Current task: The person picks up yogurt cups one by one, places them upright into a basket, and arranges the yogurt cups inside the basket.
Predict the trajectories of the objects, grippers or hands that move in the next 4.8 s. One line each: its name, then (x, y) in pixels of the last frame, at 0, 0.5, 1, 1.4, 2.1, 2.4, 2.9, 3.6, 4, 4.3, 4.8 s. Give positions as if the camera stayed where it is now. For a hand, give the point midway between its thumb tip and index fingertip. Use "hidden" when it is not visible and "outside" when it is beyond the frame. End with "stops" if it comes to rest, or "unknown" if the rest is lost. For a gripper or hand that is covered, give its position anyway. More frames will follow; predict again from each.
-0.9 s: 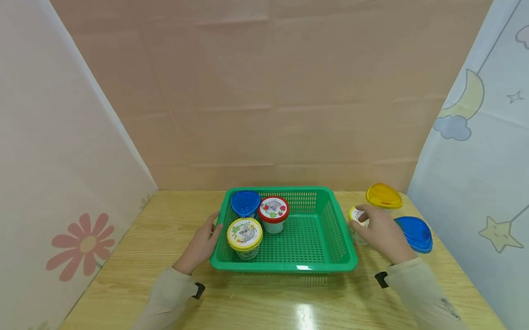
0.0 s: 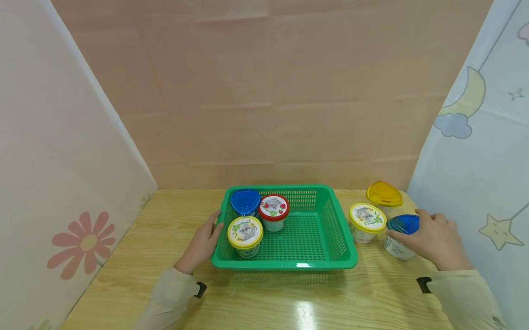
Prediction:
yogurt cup with blue triangular lid: (406, 236) (406, 236) (406, 236) (406, 233) (405, 222) (405, 217) (394, 209) (359, 199) (338, 201) (323, 206) (304, 220)
right hand: (412, 225) (419, 231) (421, 229) (423, 224) (421, 213) (419, 208) (406, 200) (366, 191) (344, 195) (328, 202) (307, 215)

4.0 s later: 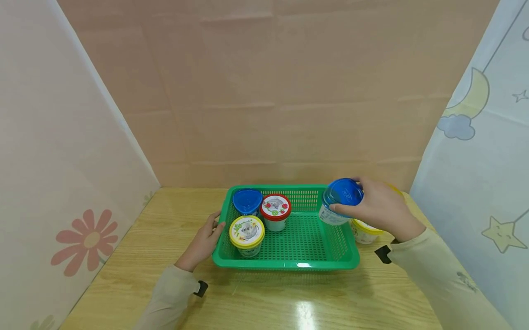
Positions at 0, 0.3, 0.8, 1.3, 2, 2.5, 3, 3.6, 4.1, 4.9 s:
yogurt cup with blue triangular lid: (341, 201) (325, 206) (306, 220) (296, 228) (286, 234) (281, 234) stops
right hand: (346, 195) (330, 202) (309, 215) (297, 225) (287, 233) (280, 232) (282, 232) (289, 226) (324, 206) (373, 209)

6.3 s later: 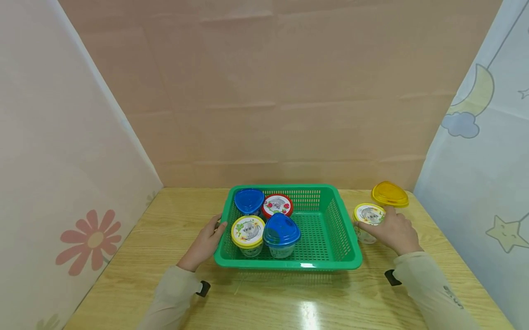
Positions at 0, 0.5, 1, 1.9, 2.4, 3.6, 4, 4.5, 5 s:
yogurt cup with round yellow koala lid: (369, 223) (368, 223) (369, 221) (369, 212) (370, 202) (334, 191) (320, 197) (313, 204) (310, 206)
right hand: (379, 220) (379, 222) (378, 222) (379, 214) (377, 200) (342, 190) (328, 196) (319, 200) (317, 201)

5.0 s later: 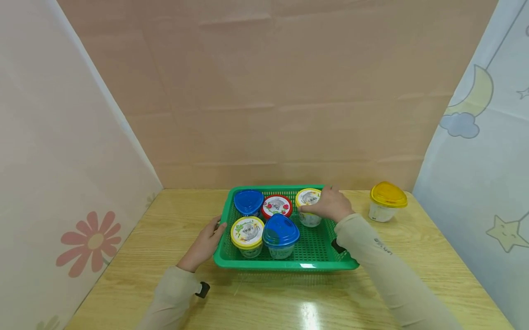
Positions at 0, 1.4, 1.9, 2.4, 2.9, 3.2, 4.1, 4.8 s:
right hand: (317, 202) (314, 215) (323, 201) (354, 189) (385, 191) (391, 197) stops

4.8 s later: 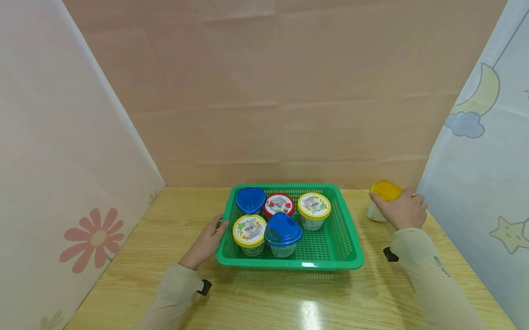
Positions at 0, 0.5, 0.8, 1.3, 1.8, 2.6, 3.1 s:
yogurt cup with yellow triangular lid: (384, 200) (379, 196) (374, 193) (363, 191) (343, 202) (323, 220) (320, 227)
right hand: (396, 198) (391, 192) (388, 188) (377, 186) (354, 198) (333, 218) (329, 227)

